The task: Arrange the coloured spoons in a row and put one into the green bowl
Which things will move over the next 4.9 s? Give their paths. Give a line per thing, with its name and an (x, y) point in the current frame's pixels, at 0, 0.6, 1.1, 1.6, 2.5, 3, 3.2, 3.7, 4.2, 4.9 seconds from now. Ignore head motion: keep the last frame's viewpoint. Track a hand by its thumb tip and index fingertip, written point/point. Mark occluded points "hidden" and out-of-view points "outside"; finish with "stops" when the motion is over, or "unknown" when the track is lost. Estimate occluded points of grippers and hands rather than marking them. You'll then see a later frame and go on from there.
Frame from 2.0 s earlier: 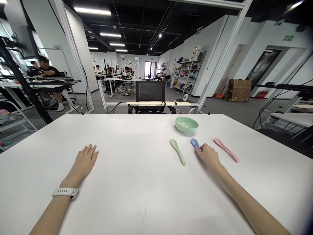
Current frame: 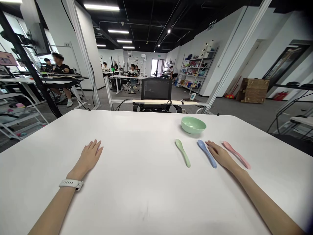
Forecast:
blue plastic spoon: (207, 153) (207, 153) (207, 153) (203, 126) (199, 128) (199, 128) (199, 128) (196, 127) (207, 139) (208, 152)
right hand: (208, 147)/(204, 144) (208, 147)/(204, 144) (203, 149)/(205, 147) (200, 126)/(203, 124) (212, 140)/(208, 134) (207, 151)/(202, 148) (211, 139)/(206, 136) (195, 127)/(196, 129) (207, 139)/(207, 140) (195, 146)/(194, 145)

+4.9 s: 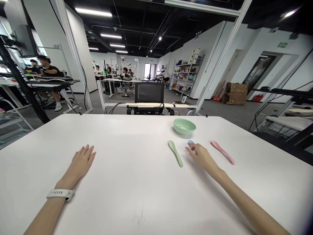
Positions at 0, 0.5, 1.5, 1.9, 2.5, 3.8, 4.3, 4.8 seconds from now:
green plastic spoon: (176, 153) (195, 140) (175, 146) (172, 150) (175, 149) (218, 150) stops
pink plastic spoon: (223, 152) (223, 152) (172, 149) (171, 146) (172, 152) stops
right hand: (187, 147)/(186, 146) (196, 143)/(195, 138) (173, 151)/(174, 154) (173, 154)/(173, 157) (169, 149)/(174, 154) (218, 150)/(219, 153) (219, 150)/(219, 153) (212, 146)/(210, 142)

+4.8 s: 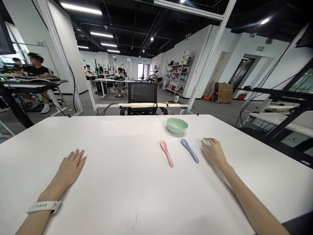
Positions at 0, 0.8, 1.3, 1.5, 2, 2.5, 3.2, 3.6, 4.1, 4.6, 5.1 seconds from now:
blue plastic spoon: (190, 150) (190, 150) (190, 150) (188, 148) (184, 122) (183, 125) (182, 129) (182, 129) (179, 127) (189, 135) (202, 145)
green plastic spoon: (209, 146) (212, 150) (212, 150) (212, 150) (212, 150) (212, 150) (212, 150) (212, 150) (212, 150) (212, 150) (200, 148)
right hand: (203, 143)/(201, 139) (191, 146)/(186, 143) (189, 145)/(190, 141) (186, 149)/(186, 145) (184, 123)/(184, 120) unknown

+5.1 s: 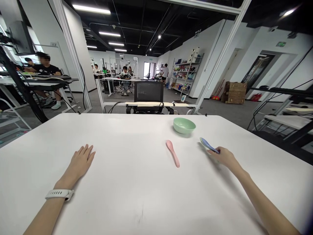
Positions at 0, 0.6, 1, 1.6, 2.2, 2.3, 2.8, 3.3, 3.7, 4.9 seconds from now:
blue plastic spoon: (210, 147) (201, 149) (218, 145) (219, 148) stops
green plastic spoon: (208, 149) (200, 152) stops
right hand: (208, 150)/(214, 154) (197, 151)/(204, 153) (215, 142)/(219, 147) (219, 148)/(219, 151) (218, 147)/(219, 150) (218, 147)/(219, 150) (209, 144)/(204, 139) (200, 146)/(195, 143) stops

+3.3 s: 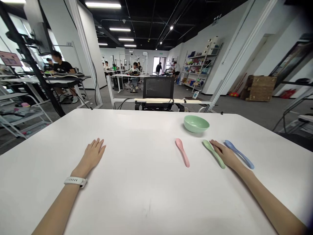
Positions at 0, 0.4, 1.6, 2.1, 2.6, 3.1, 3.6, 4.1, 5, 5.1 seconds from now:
blue plastic spoon: (239, 153) (239, 153) (239, 153) (239, 153) (238, 151) (210, 123) (203, 127) (203, 127) (201, 127) (200, 126)
right hand: (213, 146)/(207, 143) (213, 146)/(206, 142) (213, 146)/(208, 144) (224, 143)/(221, 139) (241, 152)/(235, 149) (213, 123)/(211, 125) (211, 123)/(209, 123) unknown

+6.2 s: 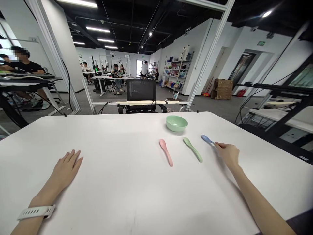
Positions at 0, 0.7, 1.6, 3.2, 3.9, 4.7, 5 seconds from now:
green plastic spoon: (193, 149) (193, 149) (173, 146) hidden (164, 150) stops
right hand: (214, 141)/(213, 145) (214, 143)/(213, 145) (168, 147)/(171, 151) unknown

